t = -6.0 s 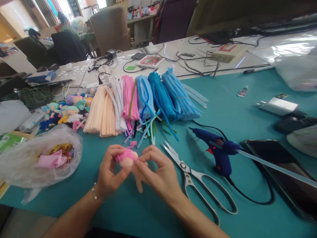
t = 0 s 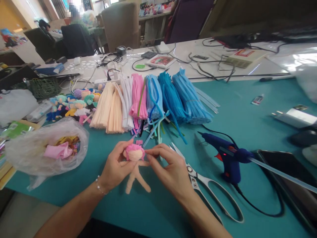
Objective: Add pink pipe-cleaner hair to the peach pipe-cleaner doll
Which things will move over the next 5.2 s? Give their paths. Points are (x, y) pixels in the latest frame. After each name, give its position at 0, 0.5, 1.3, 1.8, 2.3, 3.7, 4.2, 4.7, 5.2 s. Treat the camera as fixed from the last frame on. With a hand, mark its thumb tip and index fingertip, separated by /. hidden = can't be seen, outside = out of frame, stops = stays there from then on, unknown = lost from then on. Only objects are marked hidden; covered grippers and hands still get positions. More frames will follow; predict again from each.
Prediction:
peach pipe-cleaner doll with pink hair: (135, 166) (133, 164) (133, 163) (127, 161) (129, 166) (138, 174) stops
short pink pipe-cleaner piece: (144, 155) (145, 156) (146, 159) (143, 161) (140, 169) hidden hidden hidden hidden
blue hot glue gun: (232, 155) (232, 155) (232, 155) (232, 155) (232, 155) (188, 203) stops
left hand: (134, 159)/(134, 142) (133, 157)/(131, 141) (132, 155)/(128, 143) (123, 151)/(123, 138) (127, 156)/(126, 148) (134, 167)/(132, 150) stops
right hand: (150, 152)/(144, 156) (151, 153)/(146, 157) (149, 157)/(151, 164) (148, 163)/(147, 167) (223, 180)/(227, 184) (172, 194)/(178, 206) (173, 193)/(181, 209) (173, 194)/(184, 212) (173, 194)/(185, 217)

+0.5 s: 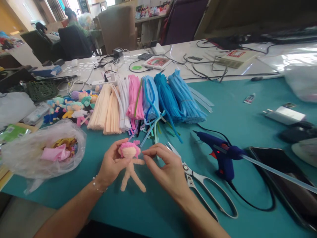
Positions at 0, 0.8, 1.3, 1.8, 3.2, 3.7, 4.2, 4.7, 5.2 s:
peach pipe-cleaner doll with pink hair: (130, 164) (131, 162) (124, 161) (126, 166) (135, 173) stops
short pink pipe-cleaner piece: (141, 155) (142, 158) (140, 161) (137, 168) hidden hidden hidden hidden hidden
blue hot glue gun: (225, 152) (225, 152) (225, 152) (225, 152) (182, 200) (183, 198) (182, 199) stops
left hand: (130, 157)/(128, 141) (129, 155)/(126, 144) (120, 151)/(120, 138) (123, 156)/(123, 148) (130, 166)/(129, 150) stops
right hand: (147, 153)/(143, 157) (146, 156)/(147, 163) (145, 163)/(144, 167) (216, 177)/(221, 180) (167, 192)/(173, 203) (169, 191)/(176, 206) (169, 192)/(179, 209) (168, 192)/(180, 213) (170, 192)/(180, 215)

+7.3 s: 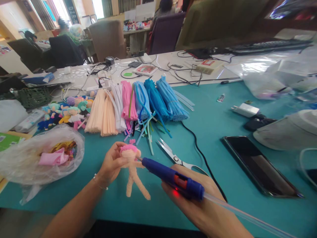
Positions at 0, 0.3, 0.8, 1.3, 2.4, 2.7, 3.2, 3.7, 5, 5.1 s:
peach pipe-cleaner doll with pink hair: (132, 167) (129, 167) (125, 168) (125, 169) (126, 172) (127, 171) (124, 162) (112, 152) (132, 153) (134, 154)
short pink pipe-cleaner piece: hidden hidden hidden hidden hidden hidden (134, 163) (134, 163) (150, 153) (148, 155)
blue hot glue gun: (175, 180) (174, 179) (176, 187) (181, 191) (177, 183) (197, 178) (235, 152) (208, 140) (206, 135) (206, 135)
left hand: (129, 158)/(126, 146) (128, 155)/(127, 147) (131, 155)/(132, 156) (130, 158)/(134, 158) (129, 161)/(131, 153) (129, 160)/(131, 152) (118, 152)/(118, 145) (106, 144)/(108, 140) (125, 154)/(120, 143) (128, 156)/(122, 145)
right hand: (165, 179)/(170, 188) (166, 177)/(169, 186) (171, 184)/(166, 182) (175, 187)/(169, 186) (170, 183)/(172, 187) (179, 176)/(176, 176) (216, 148)/(216, 153) (196, 144)/(204, 146) (156, 151)/(152, 153) (155, 154)/(150, 156)

